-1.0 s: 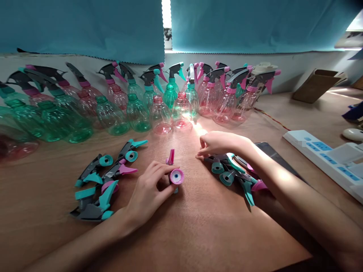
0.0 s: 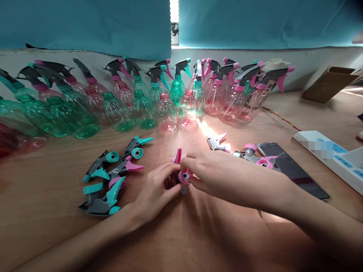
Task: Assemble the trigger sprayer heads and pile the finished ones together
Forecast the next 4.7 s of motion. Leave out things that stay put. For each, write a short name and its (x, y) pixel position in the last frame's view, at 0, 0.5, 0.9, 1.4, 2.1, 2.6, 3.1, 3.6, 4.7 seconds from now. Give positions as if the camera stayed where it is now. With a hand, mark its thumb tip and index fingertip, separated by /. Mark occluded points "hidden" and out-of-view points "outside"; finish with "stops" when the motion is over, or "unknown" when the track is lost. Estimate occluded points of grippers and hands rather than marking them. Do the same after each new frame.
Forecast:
left hand: (182, 182)/(184, 180) (183, 181)/(187, 170) (182, 182)/(190, 169) (185, 181)/(192, 175) (187, 186)/(190, 189) (185, 181)/(190, 170) (186, 187)/(189, 188) stops
right hand: (193, 176)/(189, 180) (196, 180)/(200, 187) (190, 177)/(199, 188) (187, 177)/(190, 183) (189, 180)/(190, 183) (186, 170)/(184, 176) (186, 175)/(185, 177) (185, 179)/(186, 184) unknown

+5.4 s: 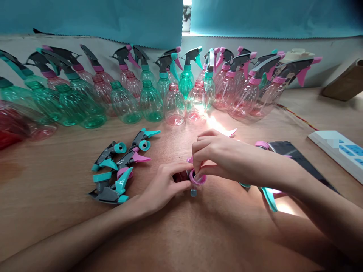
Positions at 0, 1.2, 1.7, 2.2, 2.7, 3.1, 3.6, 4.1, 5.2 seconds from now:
pink and gray sprayer head: (193, 176) (186, 166) stops
white ring gasket: hidden (198, 159) (198, 157) (199, 161) (201, 161) (198, 155) (191, 168) stops
left hand: (199, 185)/(199, 189) (194, 174)/(192, 166) stops
right hand: (195, 176)/(202, 183) (210, 145)/(209, 144) (201, 160)/(199, 155) (202, 163)/(204, 157) (202, 162)/(203, 161) (201, 158)/(203, 157) (194, 166)/(191, 166) (199, 164)/(193, 165) (199, 170)/(189, 167)

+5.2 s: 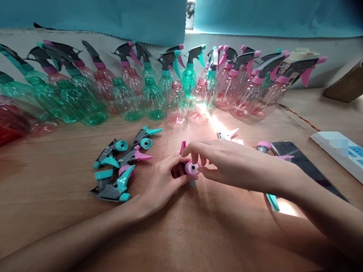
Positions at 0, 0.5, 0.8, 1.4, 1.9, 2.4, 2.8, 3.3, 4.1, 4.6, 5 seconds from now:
pink and gray sprayer head: (189, 167) (189, 166) (189, 167) (189, 166) (186, 165) (187, 166) (186, 167) (155, 172) (148, 168) stops
white ring gasket: (193, 168) (193, 166) (194, 167) (192, 166) (190, 165) (191, 166) (190, 169) (154, 184) hidden hidden hidden
pink and gray sprayer head: (227, 137) (227, 137) (227, 137) (227, 137) (227, 137) (227, 137) (227, 137) (227, 137) (236, 144) (239, 139) (225, 144)
left hand: (194, 174)/(194, 166) (193, 175)/(195, 167) (192, 175)/(194, 166) (192, 175)/(196, 164) (191, 171)/(192, 163) (192, 173)/(192, 166) (191, 175)/(191, 172) (149, 181)/(165, 179) (234, 146)/(234, 145) (240, 145)/(236, 139) (217, 157)/(226, 148)
right hand: (202, 168)/(192, 166) (199, 169)/(186, 154) (198, 169)/(185, 153) (201, 165)/(193, 155) (204, 165)/(201, 161) (196, 164)/(199, 164) (197, 168)/(194, 170) (207, 160)/(203, 155) (239, 130)/(234, 124) (251, 145)/(252, 141) (235, 150)/(242, 148)

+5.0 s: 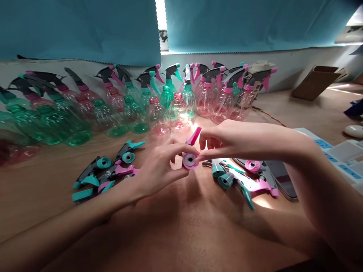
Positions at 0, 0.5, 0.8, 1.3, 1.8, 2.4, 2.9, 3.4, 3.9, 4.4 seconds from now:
pink and gray sprayer head: (190, 154) (170, 194) (168, 197) (161, 188) (158, 188) (158, 189) (162, 187) (161, 187) (157, 187) (157, 187)
white ring gasket: (190, 159) (176, 195) hidden hidden hidden hidden (171, 186) (176, 188) (170, 189) (170, 189)
left hand: (190, 167)/(197, 157) (180, 199)/(182, 197) (178, 203)/(178, 205) (170, 194)/(170, 196) (168, 194)/(169, 192) (175, 197)/(171, 192) (177, 198)/(176, 189) (177, 197)/(176, 189) (177, 197)/(175, 190) (176, 197)/(173, 192)
right hand: (198, 159)/(210, 156) (181, 194)/(189, 196) (180, 197)/(183, 203) (185, 194)/(178, 197) (178, 191)/(170, 195) (181, 193)/(174, 200) (182, 178)/(179, 181) (179, 178)/(179, 180) (179, 186)/(174, 186) (179, 190)/(173, 189)

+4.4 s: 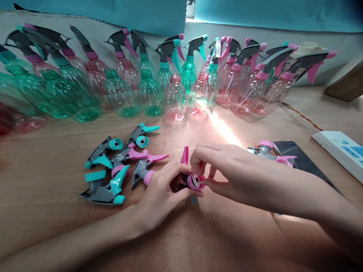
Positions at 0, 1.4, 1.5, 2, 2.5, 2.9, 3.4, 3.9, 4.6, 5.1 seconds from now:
pink and gray sprayer head: (191, 179) (190, 181) (190, 181) (192, 180) (192, 180) (181, 158) (160, 141) stops
white ring gasket: (196, 181) (196, 182) (196, 182) (197, 181) (197, 181) (189, 166) hidden hidden hidden hidden
teal and gray sprayer head: hidden hidden hidden hidden hidden (246, 174) (246, 174) (263, 169) (230, 165) (195, 196)
left hand: (197, 189)/(195, 183) (197, 190)/(194, 184) (193, 187)/(193, 184) (198, 191)/(196, 185) (197, 191)/(193, 188) (182, 172)/(190, 160) (160, 146)/(169, 141) (230, 161)/(245, 162) (216, 169)/(219, 162) (191, 189)/(195, 183)
right hand: (207, 183)/(201, 181) (210, 188)/(202, 188) (203, 187)/(199, 187) (212, 185)/(207, 187) (203, 188)/(202, 185) (209, 181)/(205, 173) (206, 157)/(205, 148) (260, 117)/(261, 91) (242, 134)/(241, 131) (207, 190)/(206, 185)

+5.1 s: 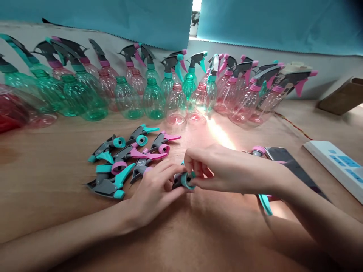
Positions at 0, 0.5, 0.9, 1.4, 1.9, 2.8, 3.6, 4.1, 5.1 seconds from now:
teal and gray sprayer head: (185, 180) (184, 181) (179, 178) (178, 173) (177, 171) (172, 171) (173, 169) stops
white ring gasket: hidden (190, 182) hidden hidden hidden hidden (184, 174) stops
left hand: (186, 185)/(189, 179) (188, 190)/(190, 197) (182, 185)/(188, 190) (180, 183)/(187, 184) (180, 180)/(192, 176) (181, 177)/(189, 177) (184, 182)/(193, 176) (186, 183)/(194, 173) (182, 179)/(192, 174)
right hand: (198, 183)/(198, 178) (203, 191)/(203, 186) (200, 188)/(200, 184) (199, 184)/(197, 180) (194, 180)/(195, 174) (195, 176)/(190, 182) (199, 174)/(195, 166) (189, 180)/(189, 167) (192, 183)/(189, 172)

